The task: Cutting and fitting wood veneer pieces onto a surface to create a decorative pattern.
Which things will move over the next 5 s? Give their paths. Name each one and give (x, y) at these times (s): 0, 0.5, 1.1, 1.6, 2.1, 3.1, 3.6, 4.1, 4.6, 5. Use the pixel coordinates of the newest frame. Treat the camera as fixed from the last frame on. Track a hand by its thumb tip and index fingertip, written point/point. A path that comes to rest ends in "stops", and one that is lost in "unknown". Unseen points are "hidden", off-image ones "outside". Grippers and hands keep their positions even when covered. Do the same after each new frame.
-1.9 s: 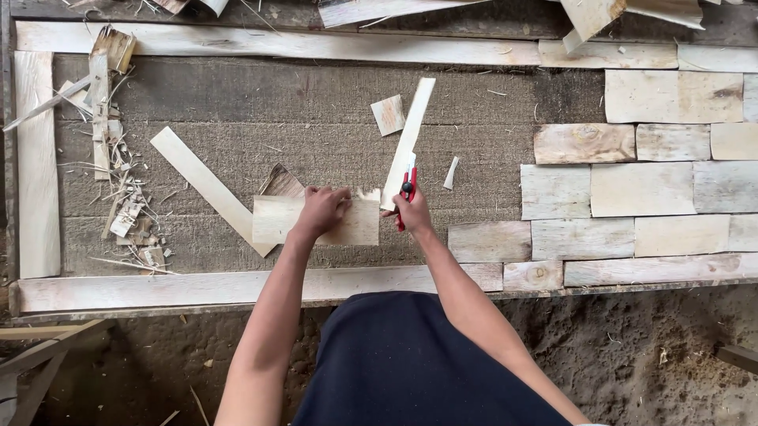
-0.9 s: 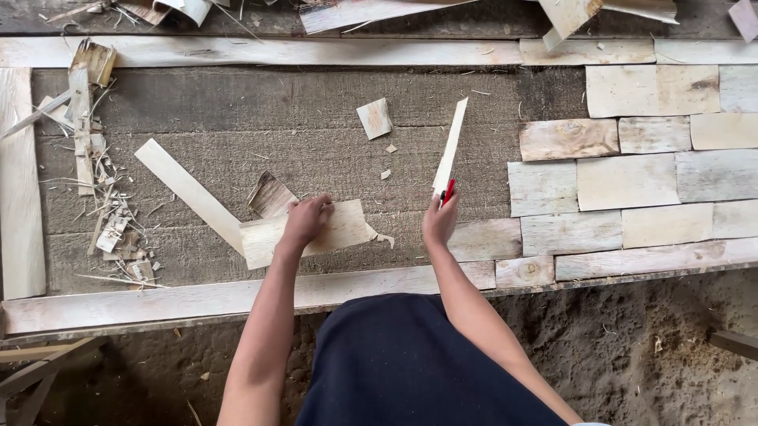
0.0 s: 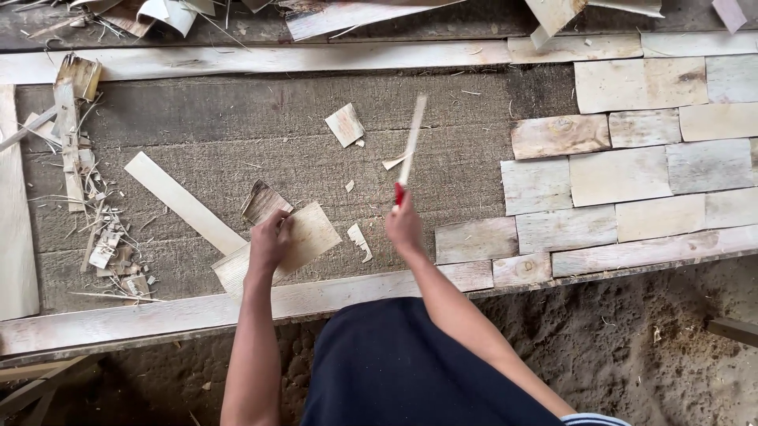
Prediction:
red utility knife: (399, 194) (337, 214) (316, 240) (299, 247) (315, 176) (317, 234) (394, 218) (481, 206) (535, 195) (538, 167)
narrow straight veneer strip: (411, 148) (329, 167) (295, 191) (289, 198) (325, 131) (293, 190) (315, 191) stops
rectangular pale veneer piece: (277, 250) (266, 249) (253, 248) (238, 257) (243, 262) (241, 281) (315, 250) (413, 219) (455, 203) (468, 179)
short flared veneer sliver: (393, 162) (198, 187) stops
left hand: (291, 222)/(291, 219) (275, 218)/(274, 216) (256, 219)/(257, 217) (238, 228)/(238, 226) (245, 232)/(247, 231) (242, 245)/(244, 244) (339, 222)/(337, 220) (383, 210)/(371, 191) (404, 214)/(389, 199) (427, 198)/(407, 181)
right hand: (394, 213)/(397, 192) (342, 235)/(340, 217) (323, 258)/(318, 236) (314, 267)/(304, 237) (317, 195)/(318, 160) (306, 252)/(312, 235) (371, 224)/(383, 233) (460, 218)/(468, 216) (516, 200)/(518, 199) (525, 180)/(524, 175)

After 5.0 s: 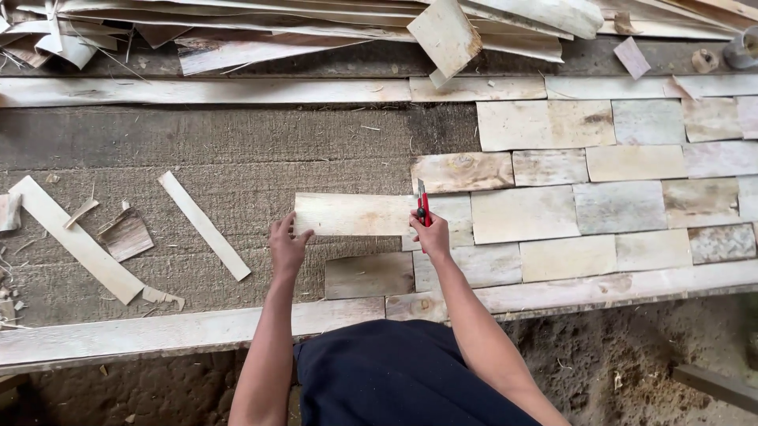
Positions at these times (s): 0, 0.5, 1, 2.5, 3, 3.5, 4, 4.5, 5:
red utility knife: (423, 206) (428, 166) (428, 166) (426, 166) (426, 165) (427, 165) (428, 171) (416, 213) (414, 227)
rectangular pale veneer piece: (354, 214) (361, 175) stops
left hand: (314, 232)/(294, 213) (328, 195)/(307, 176) (327, 197)/(308, 179) (327, 202)/(310, 180) (327, 203)/(310, 181) (327, 203)/(311, 181) (317, 206)/(303, 189) (242, 260)/(214, 263) (239, 268)/(223, 265)
right hand: (409, 218)/(411, 213) (416, 176)/(417, 172) (416, 176)/(417, 173) (415, 178)/(415, 174) (416, 178)/(416, 173) (416, 177)/(415, 172) (417, 184)/(418, 180) (403, 221)/(404, 222) (401, 237)/(403, 237)

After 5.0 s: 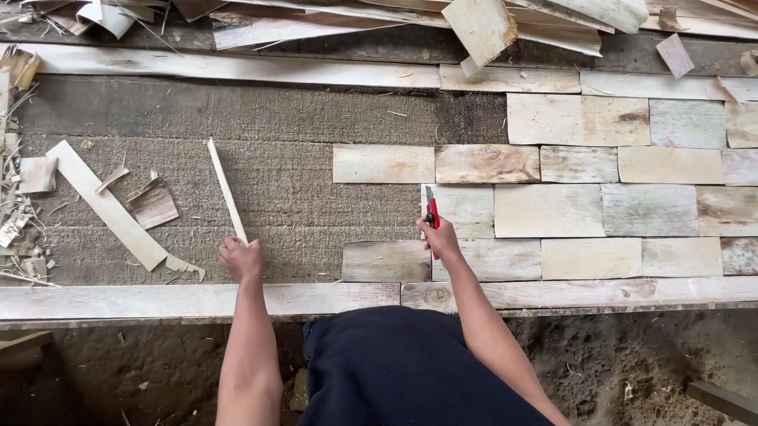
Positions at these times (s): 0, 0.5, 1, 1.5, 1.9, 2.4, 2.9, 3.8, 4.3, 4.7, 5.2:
red utility knife: (431, 214) (418, 231) (377, 251) (380, 255) (383, 257) (387, 258) (455, 242) (406, 261) (425, 257) (454, 211) (505, 92)
narrow straight veneer strip: (227, 193) (262, 191) (279, 230) (334, 228) (321, 224) (241, 225) (332, 215) (344, 243) (311, 235) (302, 210) (294, 190)
left hand: (254, 245)/(238, 241) (279, 259)/(274, 248) (300, 289)/(297, 285) (333, 286)/(324, 282) (321, 282)/(316, 283) (296, 274)/(288, 279) (339, 274)/(331, 278) (342, 297)/(346, 288) (331, 285)/(315, 275) (320, 257)/(310, 253) (312, 230)/(289, 222)
right hand: (417, 224)/(419, 224) (405, 236)/(406, 238) (374, 265)/(375, 256) (377, 270)/(382, 263) (379, 268)/(384, 263) (384, 267)/(384, 260) (437, 248)/(441, 240) (392, 261)/(392, 260) (411, 252)/(411, 255) (441, 207)/(441, 208) (489, 91)/(489, 90)

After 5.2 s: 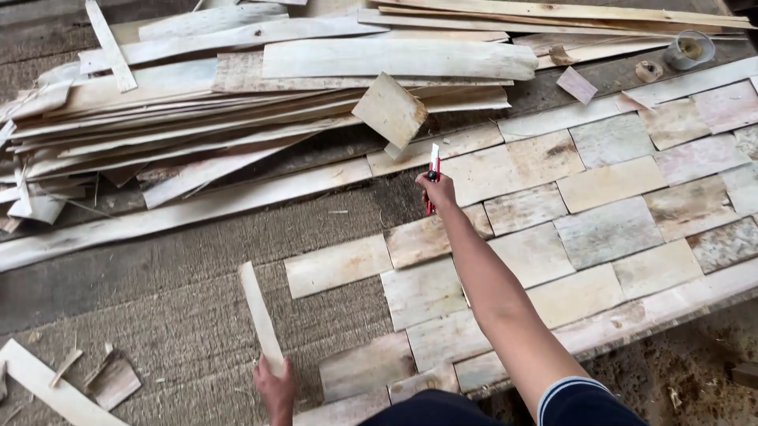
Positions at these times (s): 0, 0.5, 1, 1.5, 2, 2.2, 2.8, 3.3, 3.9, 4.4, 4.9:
red utility knife: (432, 176) (418, 140) (421, 148) (416, 142) (417, 131) (425, 158) (369, 298) (391, 317) (396, 299) stops
narrow straight veneer strip: (261, 319) (245, 308) (239, 307) (244, 310) (243, 307) (240, 308) (234, 339) stops
large squarish veneer piece: (390, 111) (390, 108) (381, 115) (385, 116) (384, 110) (387, 134) (351, 324) (338, 331) (352, 314) stops
left hand: (286, 358)/(263, 354) (272, 343)/(244, 342) (263, 341)/(233, 339) (271, 344)/(235, 339) (268, 341)/(237, 339) (264, 333)/(238, 336) (381, 359)/(355, 317) (315, 345)/(299, 332) (329, 333)/(323, 322) stops
right hand: (418, 180)/(417, 179) (402, 138)/(410, 143) (406, 144)/(410, 142) (401, 137)/(410, 138) (404, 127)/(410, 129) (413, 151)/(417, 156) (355, 315)/(366, 314) (375, 330)/(378, 318) (387, 312)/(387, 302) stops

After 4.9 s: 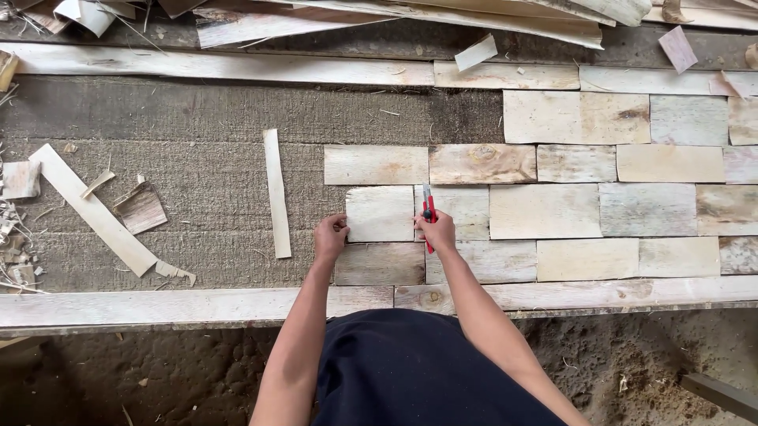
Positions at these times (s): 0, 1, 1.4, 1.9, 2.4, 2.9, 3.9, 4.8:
red utility knife: (428, 212) (429, 213) (430, 214) (428, 213) (424, 207) (426, 213) (326, 242) (284, 223)
narrow straight veneer strip: (276, 193) (276, 193) (276, 193) (276, 193) (276, 193) (276, 193) (276, 193) (246, 191)
large squarish veneer piece: (380, 213) (381, 213) (382, 214) (381, 212) (380, 211) (380, 218) (278, 223) (207, 208)
left hand: (348, 230)/(347, 217) (349, 229)/(347, 216) (350, 231)/(346, 215) (351, 229)/(346, 215) (346, 226)/(338, 202) (354, 203)/(351, 191) (270, 243)/(266, 234) (215, 215)/(201, 176)
right hand: (416, 221)/(418, 215) (417, 220)/(421, 216) (417, 220)/(422, 216) (416, 220)/(420, 216) (408, 210)/(417, 212) (403, 217)/(417, 219) (302, 251)/(318, 248) (264, 241)/(280, 239)

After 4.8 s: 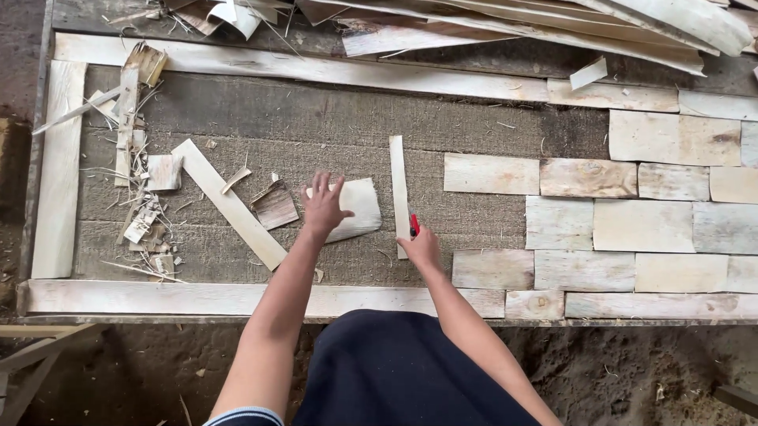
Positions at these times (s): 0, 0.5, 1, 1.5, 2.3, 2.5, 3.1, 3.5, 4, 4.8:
red utility knife: (415, 226) (412, 224) (386, 235) (385, 235) (381, 233) (388, 231) (380, 232) (373, 240) (374, 237) (389, 230)
narrow straight veneer strip: (399, 195) (398, 182) (360, 203) (359, 203) (356, 195) (368, 189) (357, 204) stops
left hand: (355, 216)/(343, 178) (354, 227)/(347, 192) (354, 226)/(352, 193) (356, 221)/(360, 199) (357, 227)/(350, 190) (357, 227)/(350, 188) (357, 216)/(356, 188) (363, 229)/(360, 199) stops
right hand: (396, 243)/(409, 241) (398, 227)/(403, 232) (374, 243)/(376, 241) (374, 242)/(376, 240) (363, 251)/(380, 237) (378, 245)/(385, 236) (353, 246)/(377, 239) (356, 257)/(375, 241) (358, 254)/(373, 238) (376, 238)/(382, 236)

